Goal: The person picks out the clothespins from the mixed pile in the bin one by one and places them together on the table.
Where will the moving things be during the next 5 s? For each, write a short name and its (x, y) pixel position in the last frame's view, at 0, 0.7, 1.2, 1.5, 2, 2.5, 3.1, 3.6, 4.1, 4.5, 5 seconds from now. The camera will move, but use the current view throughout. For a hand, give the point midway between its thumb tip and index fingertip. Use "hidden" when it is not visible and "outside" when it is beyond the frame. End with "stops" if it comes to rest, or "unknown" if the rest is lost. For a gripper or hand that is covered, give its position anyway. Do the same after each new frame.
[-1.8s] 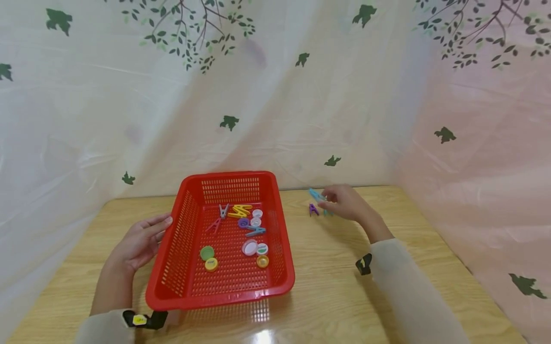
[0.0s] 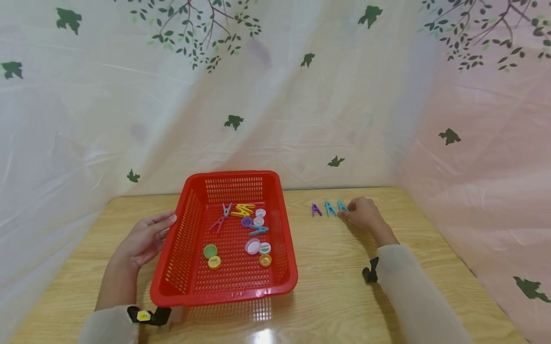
right hand: (344, 212) (342, 200) (314, 181) (289, 178) (258, 184) (251, 195) (248, 202) (249, 209) (251, 213) (249, 210) (246, 206)

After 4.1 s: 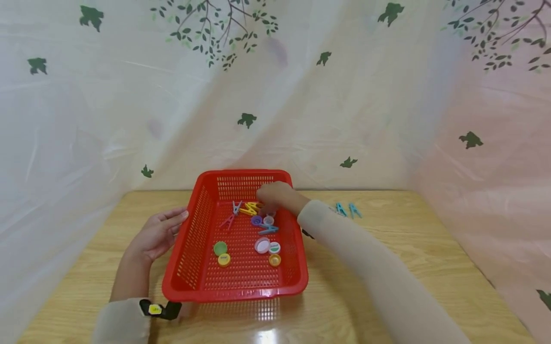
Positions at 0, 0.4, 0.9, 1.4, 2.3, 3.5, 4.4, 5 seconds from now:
yellow clothespin: (252, 205) (251, 205) (249, 202) (250, 195) (283, 172) (361, 191) (370, 211) (371, 211)
right hand: (262, 212) (260, 208) (257, 205) (257, 199) (290, 178) (365, 196) (375, 219) (376, 220)

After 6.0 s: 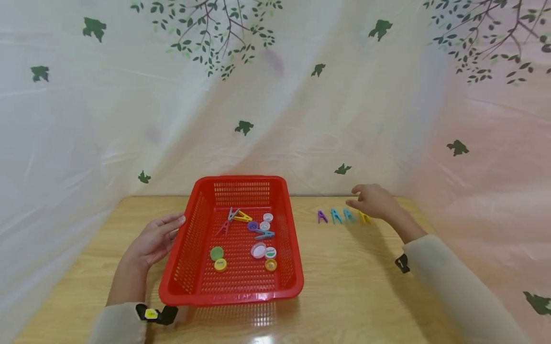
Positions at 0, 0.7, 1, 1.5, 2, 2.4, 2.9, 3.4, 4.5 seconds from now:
blue clothespin: (265, 234) (265, 234) (265, 234) (265, 234) (265, 234) (265, 234) (265, 234) (259, 241) (251, 241)
right hand: (350, 199) (321, 189) (307, 186) (278, 189) (257, 208) (253, 227) (248, 231) (252, 239) (249, 237)

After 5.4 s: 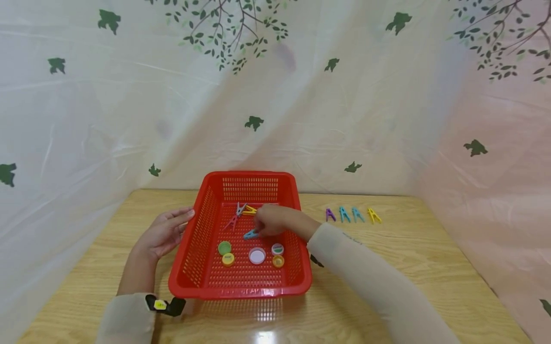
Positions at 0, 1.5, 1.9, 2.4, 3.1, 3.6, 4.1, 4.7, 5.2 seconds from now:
blue clothespin: (251, 234) (250, 229) (249, 222) (253, 217) (265, 211) (282, 203) (317, 196) (357, 206) (375, 220)
right hand: (258, 236) (254, 233) (254, 227) (258, 220) (271, 215) (289, 208) (324, 201) (361, 212) (379, 229)

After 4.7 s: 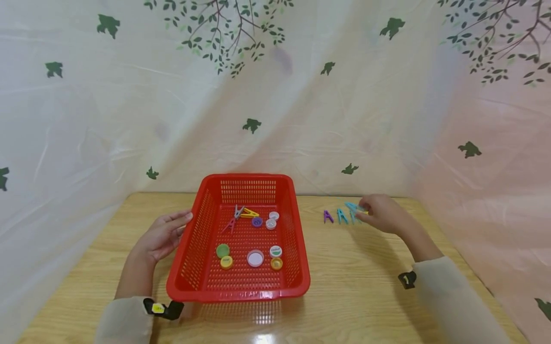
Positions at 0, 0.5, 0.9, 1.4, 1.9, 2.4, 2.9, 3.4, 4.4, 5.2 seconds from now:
blue clothespin: (354, 207) (372, 222) (375, 227) (378, 231) (379, 233) stops
right hand: (358, 213) (376, 231) (380, 236) (381, 239) (385, 242) (382, 235) (363, 212) (329, 192) (251, 182) (229, 204)

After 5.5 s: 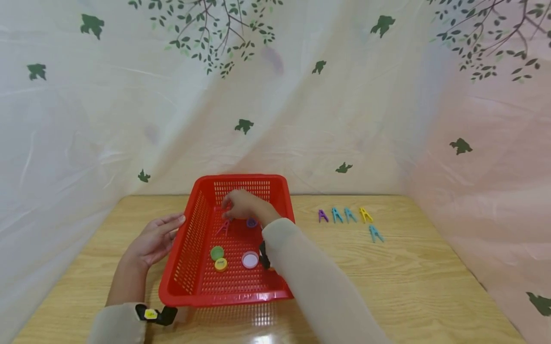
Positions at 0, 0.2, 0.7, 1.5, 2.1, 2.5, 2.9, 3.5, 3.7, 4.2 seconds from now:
pinkish red clothespin: (224, 227) (224, 227) (224, 227) (227, 228) (226, 230) (224, 230) (223, 229) (219, 215) (217, 210) (229, 191)
right hand: (224, 214) (224, 218) (225, 227) (226, 229) (228, 233) (228, 234) (228, 234) (223, 223) (222, 218) (233, 198)

